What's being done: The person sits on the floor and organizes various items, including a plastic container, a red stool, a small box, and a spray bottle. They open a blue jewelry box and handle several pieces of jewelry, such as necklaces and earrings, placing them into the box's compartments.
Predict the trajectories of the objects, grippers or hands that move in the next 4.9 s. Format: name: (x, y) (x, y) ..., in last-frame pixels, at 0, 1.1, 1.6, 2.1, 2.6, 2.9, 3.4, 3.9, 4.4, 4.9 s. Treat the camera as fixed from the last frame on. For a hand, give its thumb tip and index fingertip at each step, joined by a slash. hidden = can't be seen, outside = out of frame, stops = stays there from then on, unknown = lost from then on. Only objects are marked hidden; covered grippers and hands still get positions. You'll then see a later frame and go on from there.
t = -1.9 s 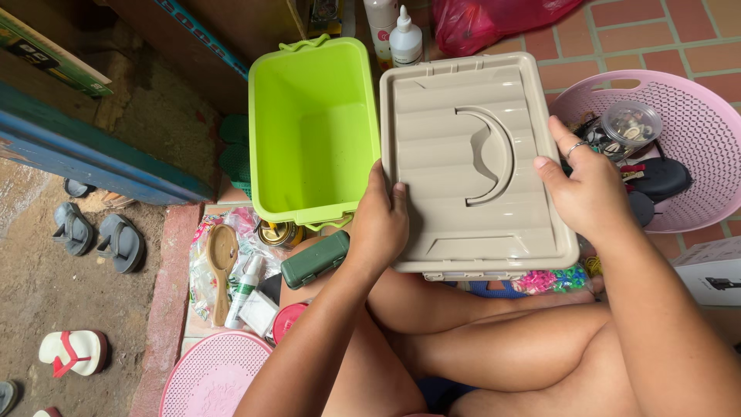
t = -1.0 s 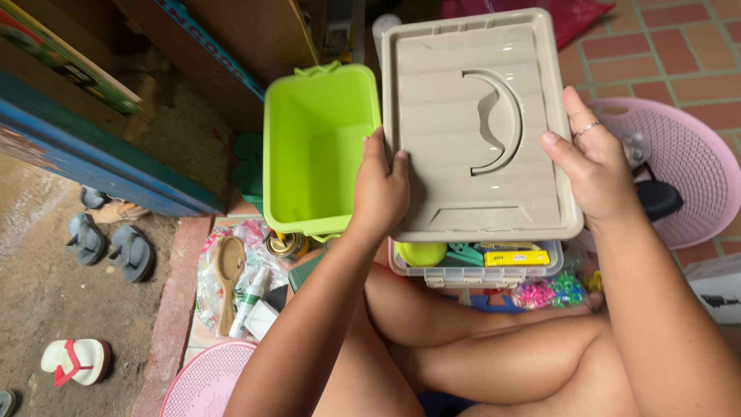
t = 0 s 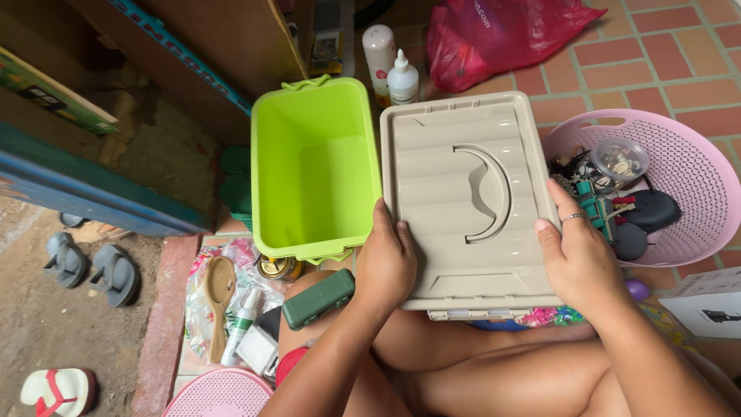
left hand: (400, 228)/(379, 204) (455, 257)/(416, 191) (455, 258)/(416, 193) (457, 253)/(419, 192) (458, 251)/(421, 191) (452, 249)/(420, 193) (447, 242)/(423, 196) (442, 233)/(426, 196) (443, 233)/(426, 196) (430, 237)/(419, 198)
right hand: (541, 225)/(553, 183) (441, 103)/(451, 104) (457, 123)/(455, 96) (455, 160)/(451, 125) (484, 314)/(464, 279) (487, 313)/(480, 281) (484, 272)/(484, 246) (492, 321)/(510, 301) (449, 323)/(460, 298) (498, 269)/(519, 260)

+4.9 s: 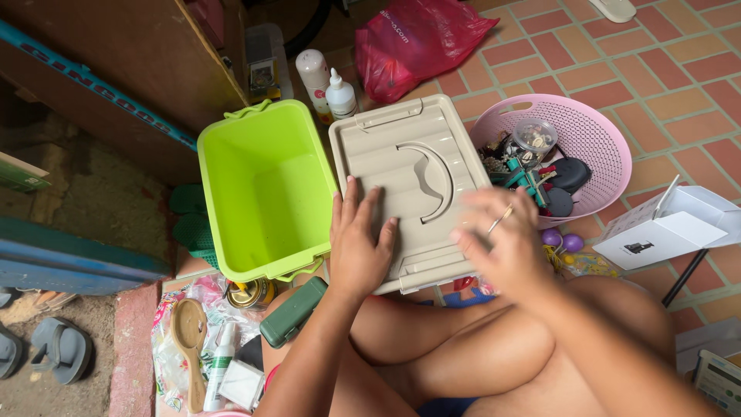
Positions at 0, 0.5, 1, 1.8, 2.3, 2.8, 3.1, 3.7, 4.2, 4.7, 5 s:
beige plastic lid with handle: (411, 191) (414, 192) (418, 196) (421, 210) (419, 202) (418, 194) (421, 197) stops
left hand: (392, 223)/(376, 189) (359, 214)/(345, 201) (361, 214)/(349, 231) (368, 198)/(326, 140) (391, 194)/(358, 130) (401, 201)/(375, 152) (401, 203)/(372, 154) (402, 204)/(373, 157) (400, 208)/(374, 162) stops
right hand: (457, 238)/(472, 225) (481, 226)/(469, 180) (480, 233)/(472, 185) (476, 230)/(484, 186) (473, 238)/(478, 197) (468, 238)/(481, 194) (472, 229)/(486, 191) (473, 230)/(483, 195) stops

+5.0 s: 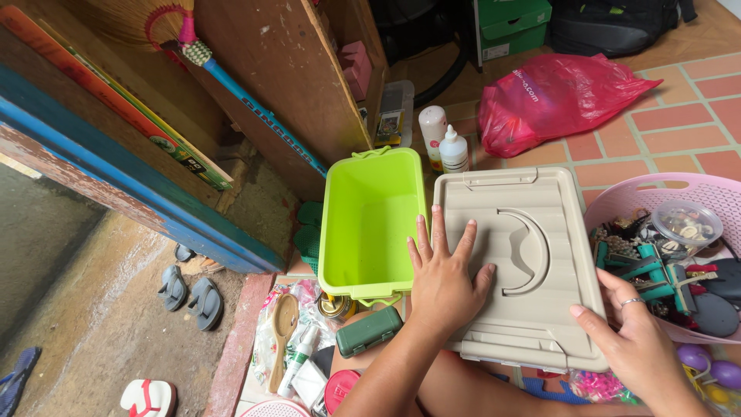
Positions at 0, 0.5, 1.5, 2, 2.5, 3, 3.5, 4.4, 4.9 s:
right hand: (576, 312)/(589, 273) (566, 308)/(583, 271) (568, 311)/(584, 276) (571, 307)/(596, 270) (578, 307)/(589, 272) (579, 312)/(584, 276) (568, 310)/(576, 285) (562, 312)/(568, 290) (562, 313)/(580, 325)

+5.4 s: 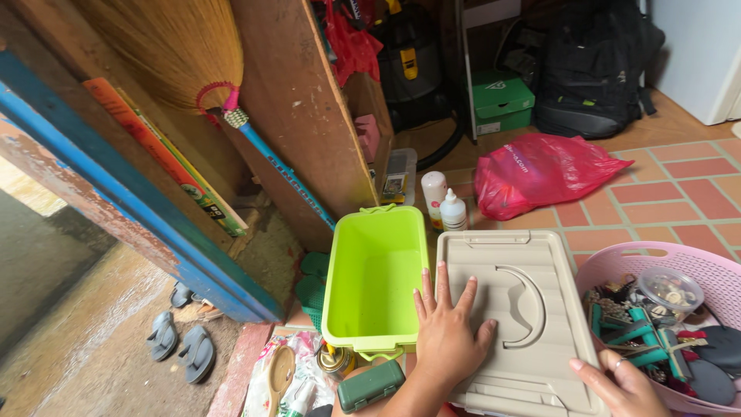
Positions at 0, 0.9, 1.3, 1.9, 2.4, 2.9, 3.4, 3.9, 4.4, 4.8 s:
beige plastic lid with handle: (513, 319) (534, 309) (542, 285) (539, 261) (538, 276) (513, 297) (519, 292) (527, 274) (528, 309) (549, 312)
left hand: (491, 326)/(472, 278) (484, 291)/(469, 247) (547, 239)/(537, 204) (550, 229)/(535, 199) (561, 233)/(544, 203) (542, 247)/(529, 213) (495, 235)/(479, 196) (517, 247)/(516, 202) (522, 246)/(518, 201) (488, 272)/(464, 233)
right hand: (581, 370)/(586, 370) (550, 388)/(550, 357) (541, 359)/(547, 350) (530, 345)/(548, 328) (521, 339)/(547, 312) (537, 317)/(541, 311) (543, 304)/(550, 294) (534, 277)/(544, 270) (555, 336)/(564, 329) (596, 358)/(586, 358)

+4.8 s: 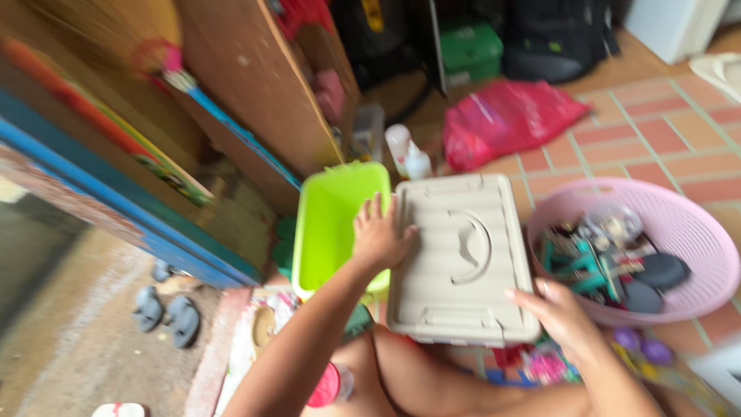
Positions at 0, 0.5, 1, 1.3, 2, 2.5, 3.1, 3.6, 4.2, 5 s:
beige plastic lid with handle: (459, 257) (462, 265) (466, 272) (491, 190) (562, 130) (523, 162) stops
clear plastic storage box: (459, 341) (466, 362) (463, 300) (461, 266) (563, 170) (517, 187) stops
small clear flat plastic box: hidden hidden hidden hidden hidden hidden hidden (270, 416) (272, 412) (251, 354)
left hand: (415, 229)/(392, 193) (409, 241)/(394, 249) (412, 245)/(403, 267) (444, 136)/(434, 141) (426, 181)/(421, 165) (388, 232)/(381, 209) (304, 302)/(283, 291) (252, 367)/(244, 360) (284, 410)/(259, 413) (252, 358)/(241, 345)
right hand: (510, 294)/(504, 295) (503, 255)/(512, 269) (517, 263)/(510, 261) (567, 203)/(553, 201) (573, 144)/(577, 145) (490, 175)/(501, 157) (375, 287)/(383, 251) (385, 286)/(397, 269) (384, 285)/(388, 275) (346, 375)/(320, 344)

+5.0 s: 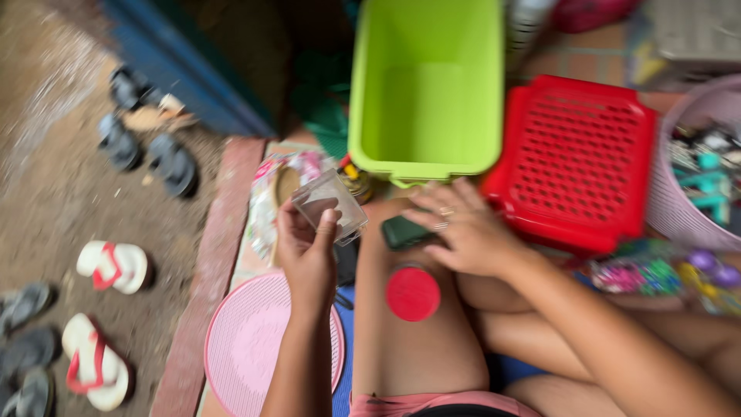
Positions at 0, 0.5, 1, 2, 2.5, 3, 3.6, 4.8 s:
dark green plastic case: (406, 231) (496, 264) (521, 319) (549, 315) stops
small clear jar with red lid: (412, 292) (412, 292) (412, 292) (412, 292) (412, 292) (412, 292) (412, 292) (532, 258)
small clear flat plastic box: (329, 208) (480, 228) (564, 250) (634, 253) (630, 247) (630, 238) (589, 259) (581, 263)
left hand: (330, 214)/(311, 195) (470, 231)/(428, 177) (551, 250)/(534, 220) (611, 295)/(601, 229) (618, 302)/(604, 230) (615, 305)/(615, 244) (479, 314)/(476, 242) (567, 288)/(549, 213)
right hand: (434, 250)/(413, 211) (531, 270)/(525, 256) (549, 276)/(549, 264) (654, 243)/(646, 230) (638, 242)/(643, 226) (649, 247)/(681, 225) (607, 264)/(619, 236) (591, 273)/(610, 238)

